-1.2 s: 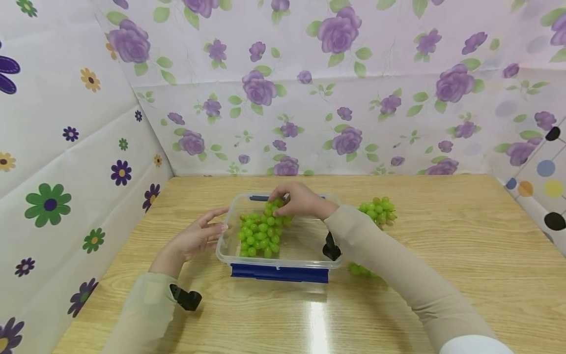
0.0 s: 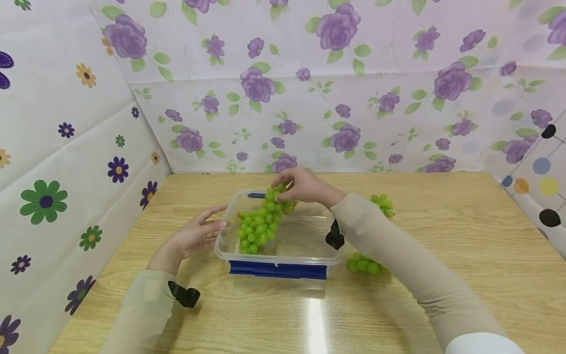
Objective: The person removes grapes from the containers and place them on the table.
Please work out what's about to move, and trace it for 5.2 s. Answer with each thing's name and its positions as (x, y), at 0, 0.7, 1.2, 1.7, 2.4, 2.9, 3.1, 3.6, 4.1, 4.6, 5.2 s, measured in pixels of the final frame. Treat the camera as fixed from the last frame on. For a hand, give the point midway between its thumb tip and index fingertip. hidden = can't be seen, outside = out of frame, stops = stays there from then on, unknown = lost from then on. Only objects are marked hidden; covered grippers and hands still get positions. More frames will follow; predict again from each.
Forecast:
bunch of green grapes: (272, 213) (277, 207) (283, 205) (292, 202) (302, 200) (305, 201) (309, 200) (318, 199) (330, 200) (348, 199) (368, 198)
right hand: (271, 193) (277, 188) (285, 186) (294, 183) (306, 181) (310, 181) (314, 180) (327, 177) (339, 180) (356, 179) (378, 179)

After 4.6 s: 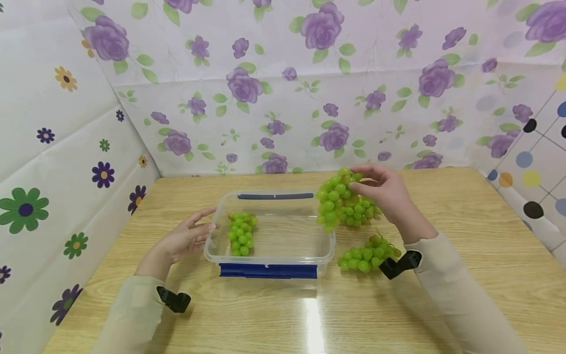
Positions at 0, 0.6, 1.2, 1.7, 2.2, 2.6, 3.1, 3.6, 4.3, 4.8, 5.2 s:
bunch of green grapes: (336, 198) (356, 196) (375, 192) (390, 193) (399, 197) (404, 200) (407, 202) (407, 206) stops
right hand: (343, 178) (365, 177) (385, 177) (398, 179) (411, 183) (414, 186) (418, 189) (415, 194) (415, 198) stops

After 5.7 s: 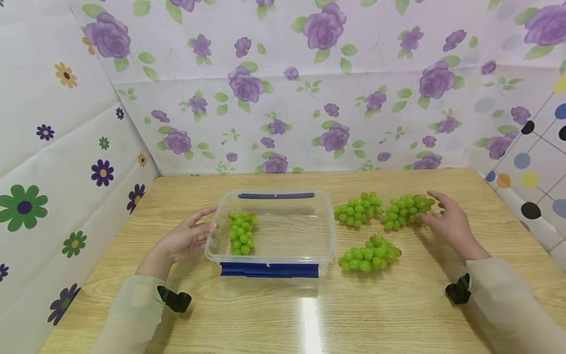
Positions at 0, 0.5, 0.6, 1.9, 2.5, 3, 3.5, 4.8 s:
right hand: (416, 201) (415, 200) (413, 198) (389, 193) (374, 190) (357, 189) (339, 194) (282, 210)

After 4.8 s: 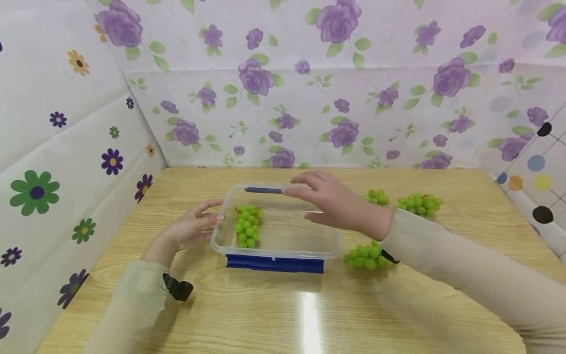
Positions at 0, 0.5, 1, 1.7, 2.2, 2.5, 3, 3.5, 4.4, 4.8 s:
right hand: (290, 206) (279, 204) (264, 200) (247, 199) (242, 208) (242, 213) (244, 221) (243, 227) (241, 233) (241, 233)

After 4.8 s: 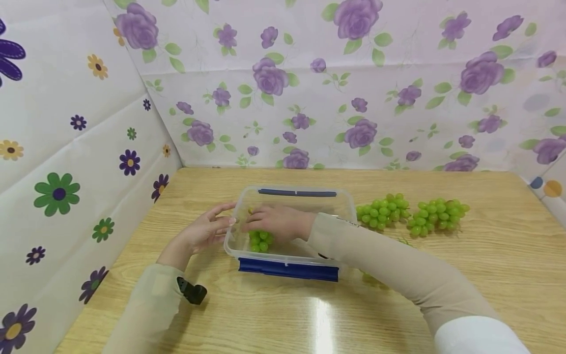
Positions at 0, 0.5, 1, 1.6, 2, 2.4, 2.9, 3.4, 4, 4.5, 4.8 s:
right hand: (253, 235) (258, 236) (260, 238) (262, 232) (262, 230) (262, 230) (262, 230) (263, 230) (265, 229) (267, 222) (267, 219)

